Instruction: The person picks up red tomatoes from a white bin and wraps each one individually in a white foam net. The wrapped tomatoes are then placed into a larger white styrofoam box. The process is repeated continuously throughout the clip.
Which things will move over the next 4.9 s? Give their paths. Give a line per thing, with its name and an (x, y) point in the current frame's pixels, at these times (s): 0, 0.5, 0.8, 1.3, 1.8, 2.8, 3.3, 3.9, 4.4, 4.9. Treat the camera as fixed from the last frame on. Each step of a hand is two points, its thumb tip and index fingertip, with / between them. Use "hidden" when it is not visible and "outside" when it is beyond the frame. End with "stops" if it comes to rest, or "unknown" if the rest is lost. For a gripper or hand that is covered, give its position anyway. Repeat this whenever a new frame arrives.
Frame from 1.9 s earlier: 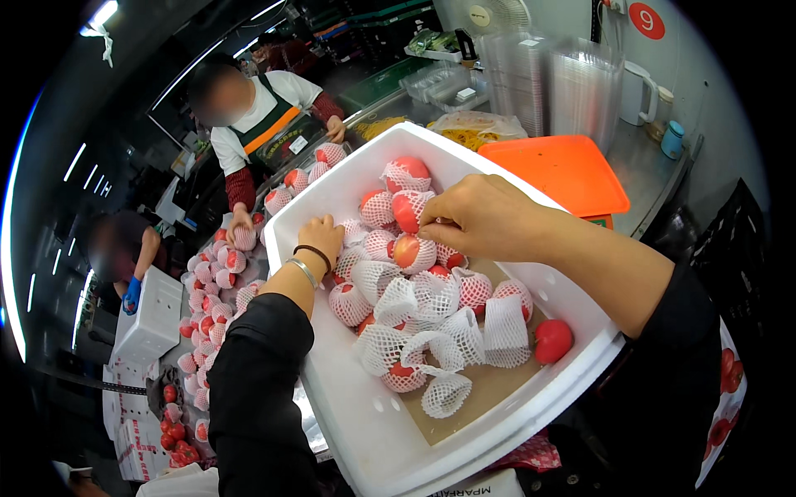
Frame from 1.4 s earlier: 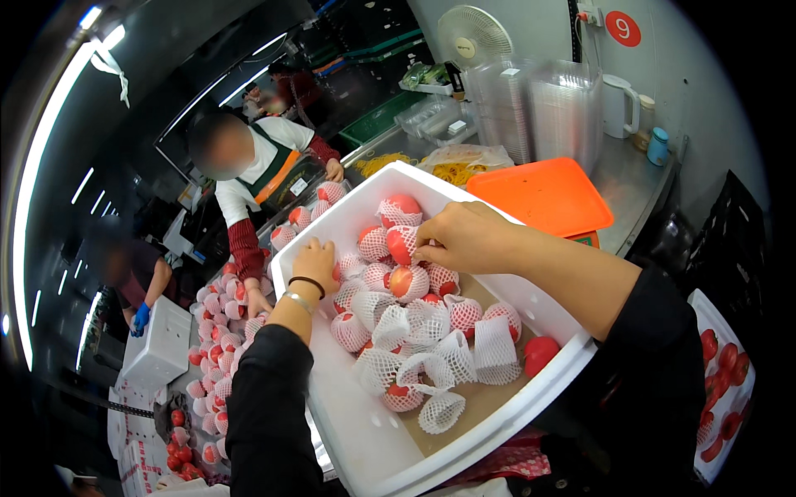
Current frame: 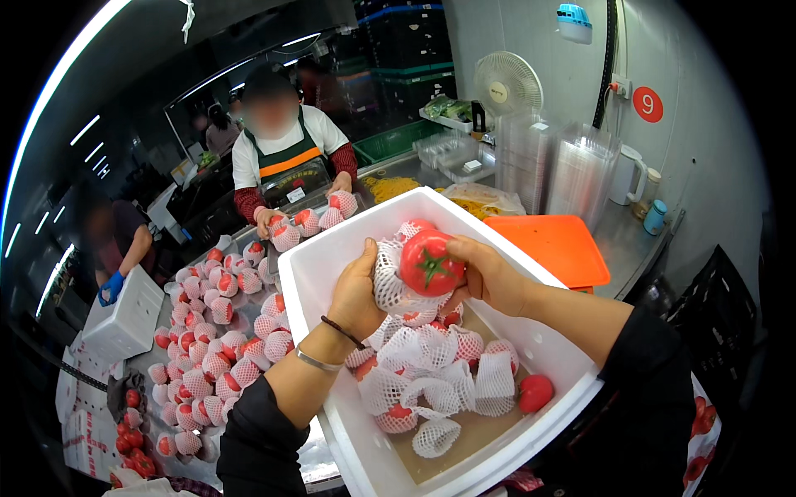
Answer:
red tomato: (432, 262) (451, 245) (440, 252) (422, 270) (427, 278) (244, 265) hidden hidden hidden hidden
white foam net sleeve: (396, 280) (409, 283) (412, 280) (422, 247) (459, 247) (242, 249) hidden hidden hidden hidden
red tomato: (421, 269) (421, 269) (421, 269) (421, 269) (421, 269) (421, 269) (421, 269) (423, 254) (426, 261) (442, 286)
white foam net sleeve: (429, 268) (429, 268) (429, 268) (429, 268) (429, 268) (429, 268) (429, 268) (423, 251) (422, 247) (455, 244)
left hand: (372, 239)/(401, 240) (393, 247)/(410, 254) (395, 250)/(413, 254) (427, 278)/(409, 239) (404, 279)/(427, 240) (244, 269)/(224, 268) (317, 249)/(299, 230) (426, 264)/(411, 242) (424, 256)/(414, 239) (421, 259)/(443, 267)
right hand: (447, 249)/(431, 237) (472, 214)/(442, 238) (446, 258)/(446, 228) (447, 265)/(446, 246) (470, 215)/(460, 223) (446, 311)/(443, 303) (448, 276)/(447, 273) (449, 268)/(449, 257) (444, 264)/(436, 235) (469, 229)/(467, 229)

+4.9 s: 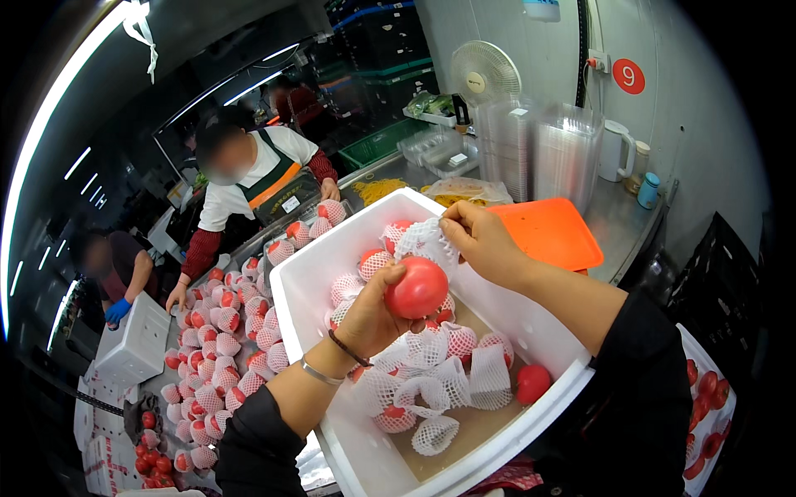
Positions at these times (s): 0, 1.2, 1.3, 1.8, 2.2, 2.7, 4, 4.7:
red tomato: (417, 287) (427, 241) (429, 238) (410, 250) (408, 256) (389, 273) (380, 256) (247, 328)
white foam net sleeve: (428, 244) (404, 278) (412, 277) (380, 249) (379, 243) (395, 242) (391, 245) (239, 326)
left hand: (395, 262)/(422, 267) (376, 255)/(397, 257) (391, 259)/(410, 262) (380, 253)/(395, 246) (365, 250)/(377, 245) (343, 239)/(391, 248) (399, 268)/(361, 243) (242, 323)/(243, 328)
right hand: (443, 227)/(442, 226) (433, 218)/(418, 246) (430, 222)/(421, 240) (416, 279)/(417, 225) (412, 290)/(420, 223) (415, 253)/(412, 246) (417, 290)/(424, 281) (422, 325)/(421, 317)

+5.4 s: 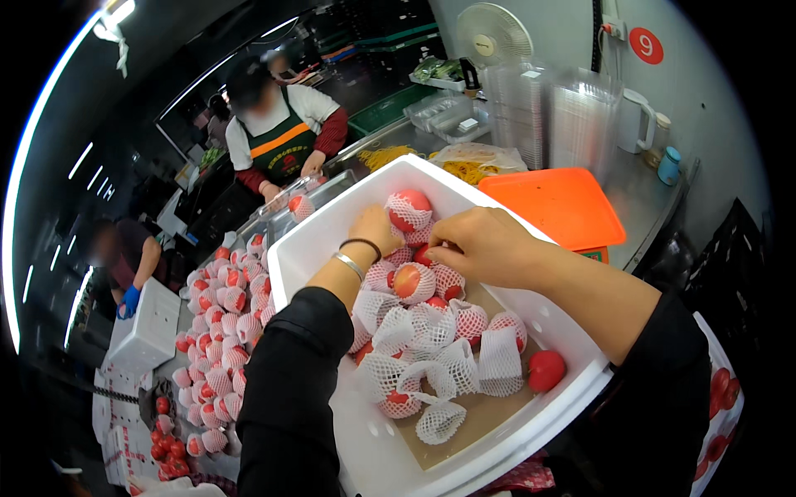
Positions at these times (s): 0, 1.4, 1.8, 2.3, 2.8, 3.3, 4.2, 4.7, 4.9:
red tomato: (386, 234) (416, 226) (425, 256) (389, 236) (376, 233) (414, 225) (412, 221) (412, 224) (383, 231)
white foam net sleeve: hidden (422, 207) (427, 204) (422, 201) (403, 207) (422, 258) (386, 234) (387, 221) (385, 199)
left hand: (400, 244)/(384, 217) (402, 233)/(398, 206) (424, 260)/(418, 214) (360, 215)/(398, 210) (364, 208)/(400, 205) (379, 216)/(413, 235) (388, 226)/(403, 217) (399, 226)/(399, 221) (373, 217)/(386, 202)
right hand: (435, 257)/(440, 251) (420, 231)/(424, 200) (446, 200)/(439, 217) (443, 219)/(450, 219) (430, 258)/(420, 212) (434, 193)/(424, 205) (429, 218)/(439, 186) (422, 257)/(431, 187) (423, 228)/(431, 178)

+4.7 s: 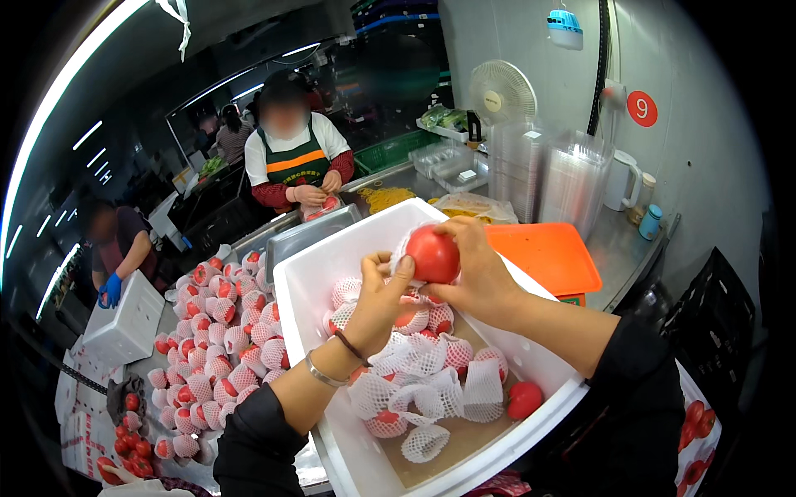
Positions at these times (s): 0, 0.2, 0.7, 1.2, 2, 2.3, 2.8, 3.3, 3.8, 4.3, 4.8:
red tomato: (433, 255) (411, 257) (300, 228) hidden hidden hidden hidden hidden hidden hidden hidden
white foam net sleeve: (403, 252) (403, 234) (293, 207) hidden hidden hidden hidden hidden hidden hidden hidden
red tomato: (435, 286) (435, 286) (435, 286) (435, 286) (426, 271) (417, 269) (414, 292) (430, 250) (427, 284) (376, 286) (397, 271)
white foam net sleeve: hidden hidden (419, 284) (419, 284) (431, 286) (437, 253) (408, 257) (425, 280) (437, 242) (482, 266) (474, 236)
left hand: (407, 259)/(404, 256) (386, 249)/(395, 238) (268, 231)/(287, 211) (252, 272)/(247, 272) (442, 275)/(413, 247) (397, 249)/(393, 245) (385, 248)/(394, 253) (392, 252)/(402, 258) (431, 281)/(414, 251) (354, 246)/(413, 253) (355, 242)/(405, 248)
right hand: (424, 288)/(438, 229) (430, 262)/(439, 221) (441, 265)/(442, 256) (430, 274)/(428, 270) (441, 268)/(445, 234) (414, 298)/(430, 253) (423, 321)/(416, 257) (456, 220)/(424, 257) (451, 234)/(444, 244) (449, 240)/(440, 248) (449, 230)/(435, 230)

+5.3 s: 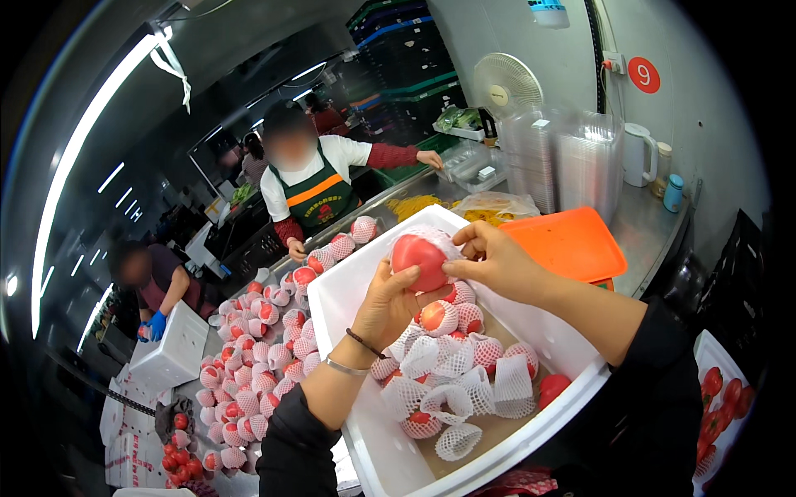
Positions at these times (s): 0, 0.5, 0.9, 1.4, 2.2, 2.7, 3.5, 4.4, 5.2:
red tomato: (420, 261) (424, 266) (400, 247) (268, 337) hidden hidden hidden hidden hidden
white foam net sleeve: (433, 241) (415, 265) (401, 235) (267, 328) hidden hidden hidden hidden hidden
orange-red tomato: (434, 317) (434, 317) (434, 317) (434, 317) (441, 316) (443, 273) (436, 285) (469, 234) (442, 271)
white foam net sleeve: (445, 321) (445, 321) (445, 321) (445, 321) (450, 319) (436, 264) hidden (442, 285) (415, 268)
left hand: (414, 261)/(419, 245) (446, 286)/(412, 239) (399, 247)/(393, 232) (257, 327)/(268, 324) (451, 331)/(450, 303) (433, 257)/(435, 262) (410, 262)/(434, 270) (418, 258)/(449, 267) (408, 259)/(418, 255)
right hand: (447, 269)/(453, 257) (446, 291)/(448, 277) (454, 279)/(447, 241) (443, 293)/(443, 288) (458, 299)/(458, 295) (446, 285)/(448, 251) (446, 312)/(426, 257) (488, 207)/(454, 232) (440, 304)/(442, 235)

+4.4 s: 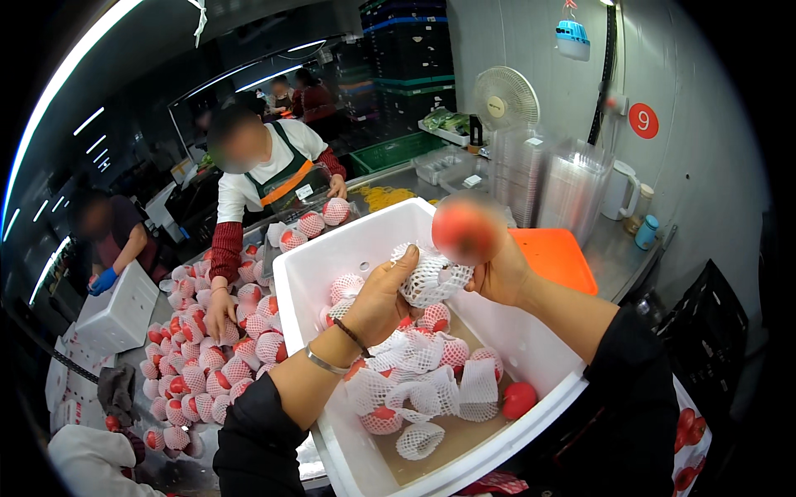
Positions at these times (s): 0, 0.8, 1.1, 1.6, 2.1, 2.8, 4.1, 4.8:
orange-red tomato: (464, 231) (434, 263) (437, 263) (400, 262) (411, 268) (411, 263) (416, 281) (425, 284)
white foam net sleeve: (432, 277) (407, 256) (422, 243) (444, 260) (450, 267) (423, 250) (438, 271) (442, 272)
left hand: (409, 247)/(437, 261) (399, 246)/(407, 244) (412, 253)/(420, 242) (372, 230)/(422, 238) (381, 237)/(424, 249) (396, 238)/(417, 244) (396, 244)/(423, 256) (421, 247)/(432, 256)
right hand: (485, 208)/(446, 227) (425, 297)/(437, 227) (424, 293)/(442, 234) (457, 248)/(446, 231) (450, 245)/(445, 235) (451, 261)/(449, 248) (418, 310)/(441, 273) (426, 292)/(441, 275)

